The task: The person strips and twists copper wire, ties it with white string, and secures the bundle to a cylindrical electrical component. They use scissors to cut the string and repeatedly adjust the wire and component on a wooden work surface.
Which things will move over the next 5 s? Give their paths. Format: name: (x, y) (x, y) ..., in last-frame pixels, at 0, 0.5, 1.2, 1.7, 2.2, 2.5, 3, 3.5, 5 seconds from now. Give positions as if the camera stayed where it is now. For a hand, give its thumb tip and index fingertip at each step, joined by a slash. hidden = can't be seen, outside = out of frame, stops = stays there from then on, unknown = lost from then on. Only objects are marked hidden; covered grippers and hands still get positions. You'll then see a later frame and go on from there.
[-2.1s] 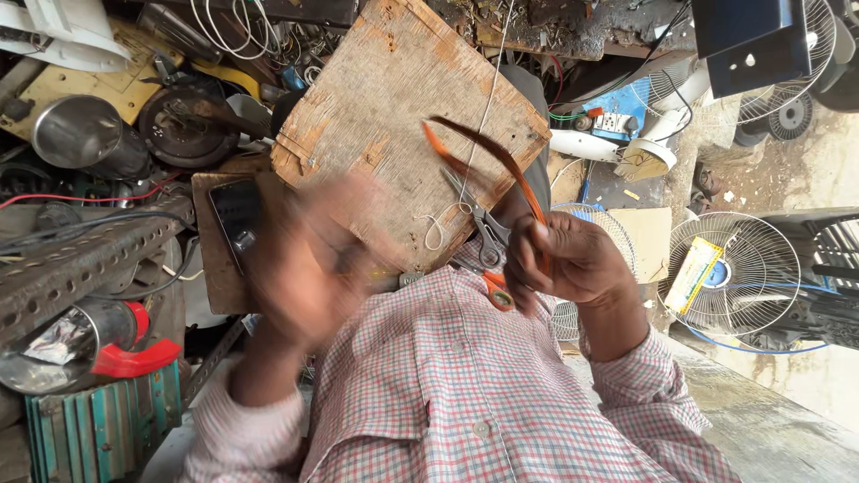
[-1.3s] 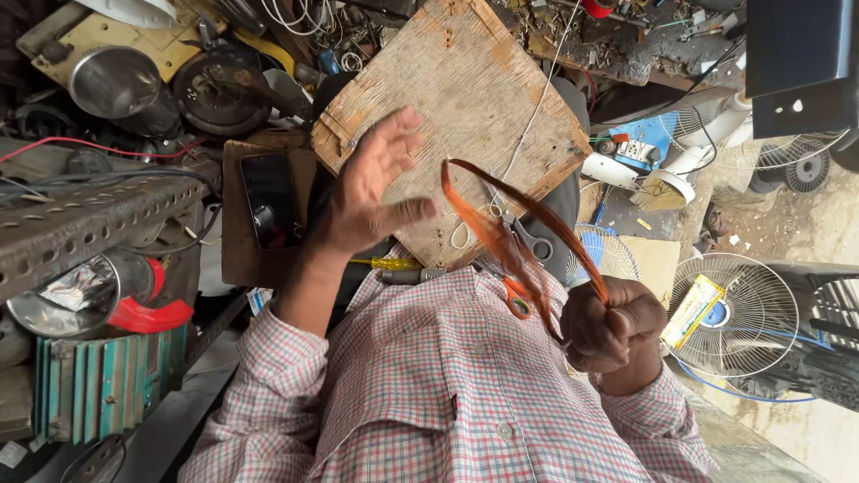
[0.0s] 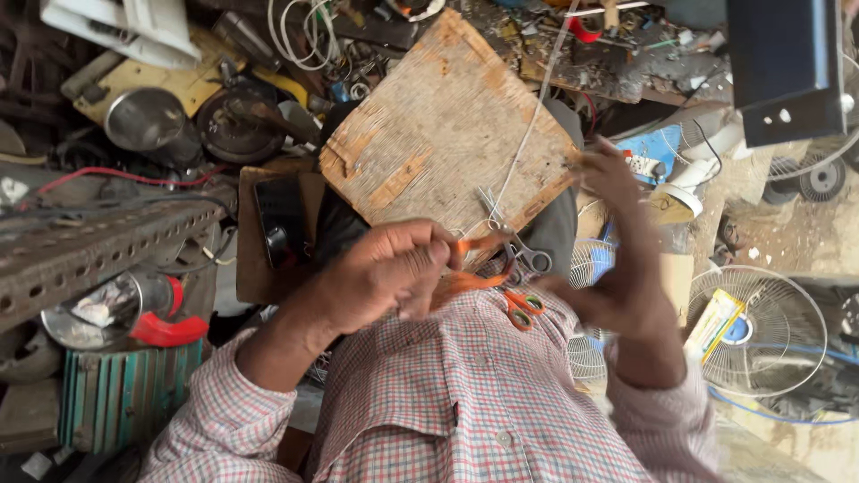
copper wire coil: (470, 266) (471, 275) (462, 354) (467, 349) (471, 345) (479, 349) (479, 286) (524, 343) (510, 285)
left hand: (441, 246)/(456, 268) (412, 243)/(435, 273) (446, 362)/(452, 362) unknown
right hand: (533, 283)/(578, 194) (486, 254)/(492, 229) (684, 425)/(661, 324) (753, 437)/(721, 303) (782, 477)/(791, 315) (764, 449)/(802, 286) (614, 284)/(678, 165) (509, 311)/(513, 250) (523, 229)/(518, 225)

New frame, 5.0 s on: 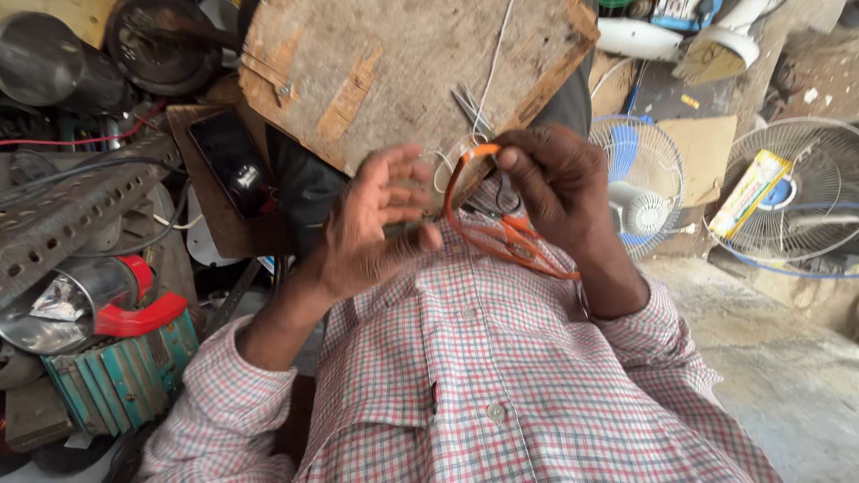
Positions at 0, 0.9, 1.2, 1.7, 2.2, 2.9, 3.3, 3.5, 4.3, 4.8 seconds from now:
copper wire coil: (494, 228) (492, 235) (498, 227) (517, 234) (531, 236) (538, 248) (523, 241) (536, 234) (487, 216) (593, 292)
left hand: (437, 243)/(413, 144) (380, 99)/(392, 81) (445, 192)/(430, 118) (457, 199)/(471, 154) (460, 217)/(472, 172) (467, 229)/(480, 183) (466, 233)/(487, 196) (477, 210)/(499, 171) (464, 197)/(474, 148) (452, 260)/(464, 189)
right hand: (505, 153)/(500, 147) (499, 166)/(495, 155) (500, 166)/(495, 151) (547, 140)/(523, 109) (555, 166)/(525, 148) (574, 143)/(556, 122) (530, 141)/(523, 122) (414, 115)/(386, 93) (469, 237)/(469, 193) (482, 316)/(494, 292)

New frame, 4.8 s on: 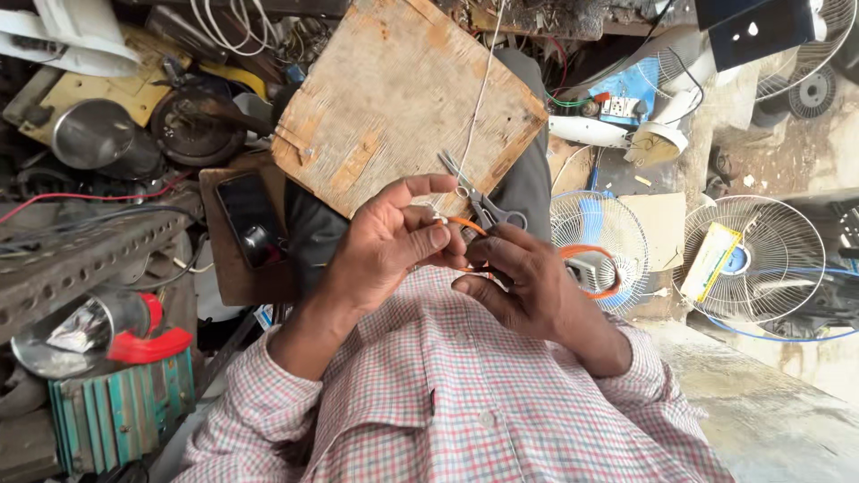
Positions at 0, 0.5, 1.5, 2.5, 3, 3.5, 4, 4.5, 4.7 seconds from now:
copper wire coil: (550, 258) (562, 235) (620, 177) (640, 182) (639, 155) (655, 184) (567, 208) (540, 154) (547, 144)
cylindrical motor stator with copper windings: hidden hidden hidden hidden outside outside (405, 117) (397, 52) (407, 36)
left hand: (442, 233)/(450, 188) (442, 213)/(457, 175) (306, 49)/outside (463, 60)/(459, 10) outside outside (402, 189)/(396, 174) (409, 141)/(396, 115) (404, 147)/(405, 116)
right hand: (467, 286)/(476, 266) (467, 263)/(480, 250) (557, 180)/(564, 176) (594, 156)/(597, 162) (603, 124)/(607, 135) (623, 155)/(622, 163) (534, 209)/(544, 218) (510, 164)/(521, 168) (518, 152)/(530, 160)

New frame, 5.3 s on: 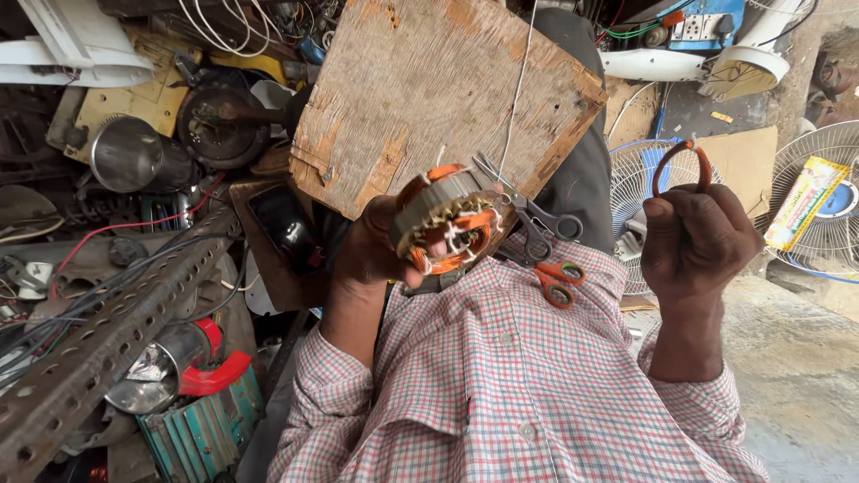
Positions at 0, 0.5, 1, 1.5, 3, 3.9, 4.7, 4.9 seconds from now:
copper wire coil: (685, 174) (694, 187) (648, 166) (760, 175) (634, 224) (553, 192) (564, 153) (575, 149)
cylindrical motor stator with copper windings: (447, 221) (441, 149) (449, 151) (488, 175) (448, 199) (432, 166) (432, 150) (434, 152)
grey-handled scissors: (526, 209) (526, 209) (526, 209) (526, 209) (526, 209) (510, 192) (529, 206) (534, 211)
left hand: (407, 280)/(440, 215) (443, 202)/(446, 187) (460, 195)/(463, 179) (500, 227)/(486, 192) (468, 208)/(435, 156) (421, 190)/(398, 108) (420, 172)/(395, 125) (424, 172)/(422, 156)
right hand: (650, 194)/(660, 203) (659, 200)/(667, 207) (613, 199)/(620, 196) (751, 187)/(717, 202) (600, 252)/(611, 249) (523, 194)/(530, 208) (544, 165)/(539, 183) (557, 161)/(546, 178)

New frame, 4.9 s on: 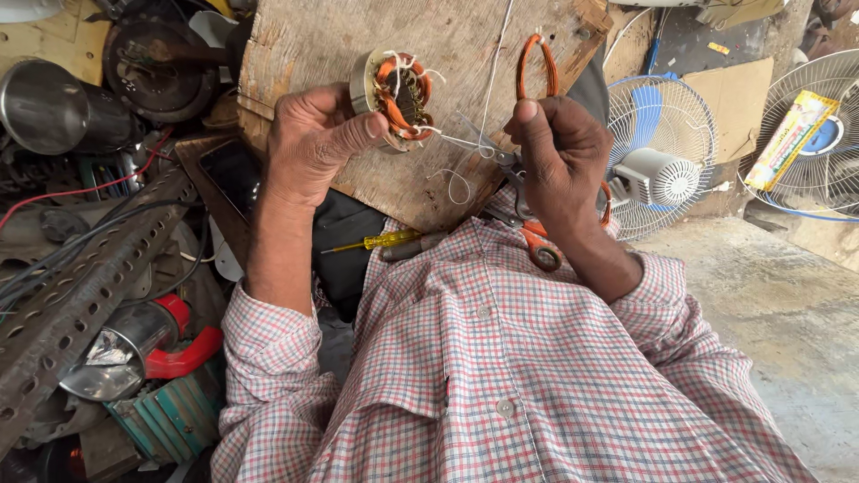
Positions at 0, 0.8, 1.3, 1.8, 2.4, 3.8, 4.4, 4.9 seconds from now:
copper wire coil: (548, 94) (586, 126) (608, 82) (661, 66) (644, 77) (601, 100) (626, 100) (586, 182)
cylindrical motor stator with copper windings: (392, 101) (404, 96) (427, 92) (440, 96) (428, 88) (420, 97) (397, 147) (404, 161)
grey-handled scissors: (507, 161) (531, 157) stops
left hand: (381, 125)/(380, 106) (388, 131)/(399, 89) (413, 145)/(419, 104) (430, 146)/(427, 112) (414, 110)/(409, 99) (385, 91)/(375, 80) (398, 140)/(386, 114) (396, 151)/(385, 126)
right hand: (528, 108)/(516, 128) (449, 158)/(465, 153) (485, 131)/(504, 139) (472, 126)/(481, 127) (452, 101)/(464, 113) (438, 125)/(440, 112) (450, 164)/(452, 166) (424, 205)/(450, 163)

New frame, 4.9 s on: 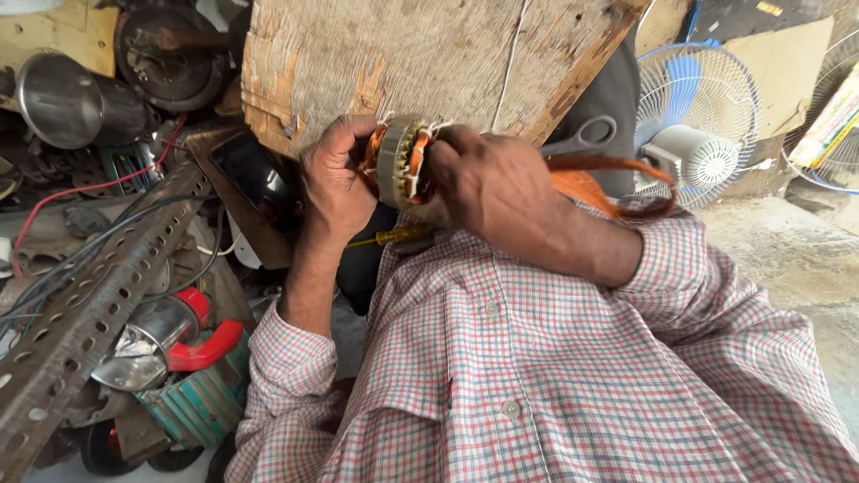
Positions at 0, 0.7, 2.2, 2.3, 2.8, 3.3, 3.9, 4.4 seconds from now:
copper wire coil: (591, 181) (648, 239) (639, 223) (639, 223) (636, 217) (642, 226) stops
cylindrical motor stator with copper windings: (403, 161) (488, 236) (497, 217) (496, 218) (497, 216) (494, 221) (496, 224) (489, 229)
left hand: (394, 150)/(382, 127) (465, 232)/(468, 216) (467, 223)/(468, 213) (465, 225)/(472, 210) (474, 221)/(480, 209) (478, 225)/(491, 207) (478, 229)/(495, 208) (477, 229)/(481, 212)
right hand: (423, 206)/(450, 163) (526, 271)/(529, 245) (534, 243)/(542, 212) (534, 243)/(543, 212) (535, 248)/(539, 211) (526, 243)/(528, 206) (531, 254)/(532, 229) (525, 250)/(524, 218)

